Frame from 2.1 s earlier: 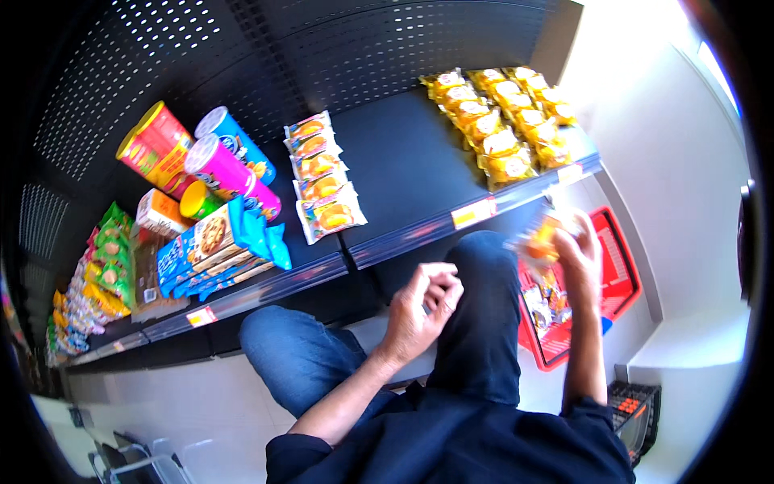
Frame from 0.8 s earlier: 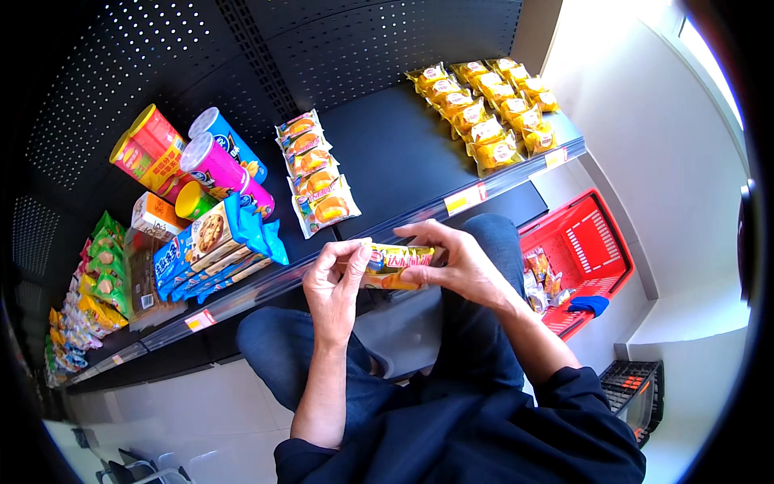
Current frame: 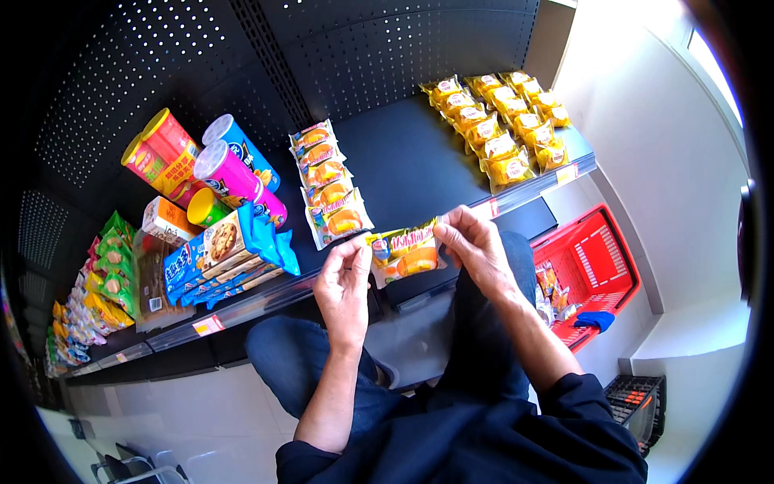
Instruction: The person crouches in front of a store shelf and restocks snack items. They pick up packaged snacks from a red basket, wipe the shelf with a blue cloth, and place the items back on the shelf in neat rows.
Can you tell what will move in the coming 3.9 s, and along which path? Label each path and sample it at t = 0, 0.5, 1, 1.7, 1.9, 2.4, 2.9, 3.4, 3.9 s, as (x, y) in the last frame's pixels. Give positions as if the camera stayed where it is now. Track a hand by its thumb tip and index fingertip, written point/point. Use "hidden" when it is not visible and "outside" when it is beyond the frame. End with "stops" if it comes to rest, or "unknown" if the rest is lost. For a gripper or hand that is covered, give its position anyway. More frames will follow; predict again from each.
orange cake snack packet: (405, 254) (390, 127) (373, 124) (368, 122) (360, 123) stops
left hand: (365, 249)/(364, 242) (355, 124)/(349, 128) (353, 125)/(350, 123) (375, 140)/(360, 137) (371, 141)/(354, 135) (375, 141)/(352, 132) (380, 143)/(349, 129) (397, 146)/(374, 125) (438, 266)/(422, 277)
right hand: (436, 225)/(438, 232) (419, 112)/(415, 112) (390, 119)/(383, 112) (383, 130)/(384, 125) (378, 130)/(380, 125) (379, 126)/(378, 118) (384, 126)/(378, 116) (391, 124)/(385, 114) (370, 127)/(369, 137)

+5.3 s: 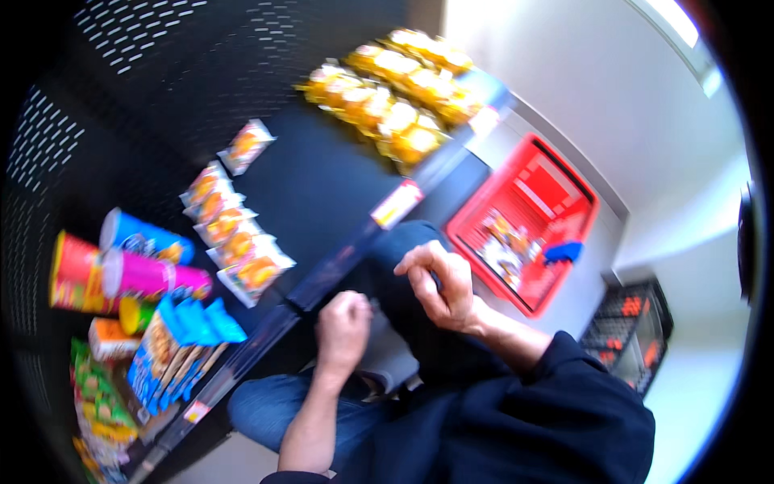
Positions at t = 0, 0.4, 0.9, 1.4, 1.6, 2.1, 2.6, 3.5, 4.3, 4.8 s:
orange cake snack packet: hidden hidden (486, 259) (510, 259) (526, 243) (437, 285) (329, 230) (263, 160) stops
left hand: (359, 299)/(364, 311) (357, 299)/(362, 317) (366, 286)/(366, 308) (369, 282)/(364, 300) (378, 272)/(374, 273) (427, 296)/(403, 271) (302, 250)/(292, 248) (263, 170)/(253, 177) (270, 168)/(254, 177) (346, 212)/(358, 225)
right hand: (418, 264)/(408, 265) (532, 225)/(531, 227) (472, 268)/(489, 254) (510, 253)/(507, 249) (532, 239)/(521, 233) (455, 275)/(409, 233) (352, 219)/(354, 214) (279, 149)/(282, 138) (284, 148)/(285, 140) (398, 150)/(396, 166)

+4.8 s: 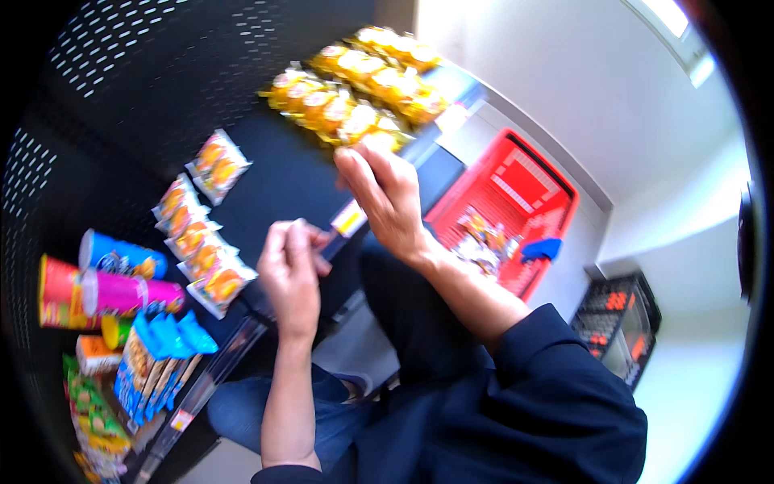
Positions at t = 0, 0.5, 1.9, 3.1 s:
orange cake snack packet: hidden (498, 243) (483, 227) (246, 182)
left hand: (300, 223)/(315, 235) (315, 281)/(334, 309) (388, 287)/(378, 270) (258, 197)/(228, 198)
right hand: (348, 158)/(348, 173) (482, 253)/(487, 242) (506, 224)/(501, 197) (259, 178)/(265, 160)

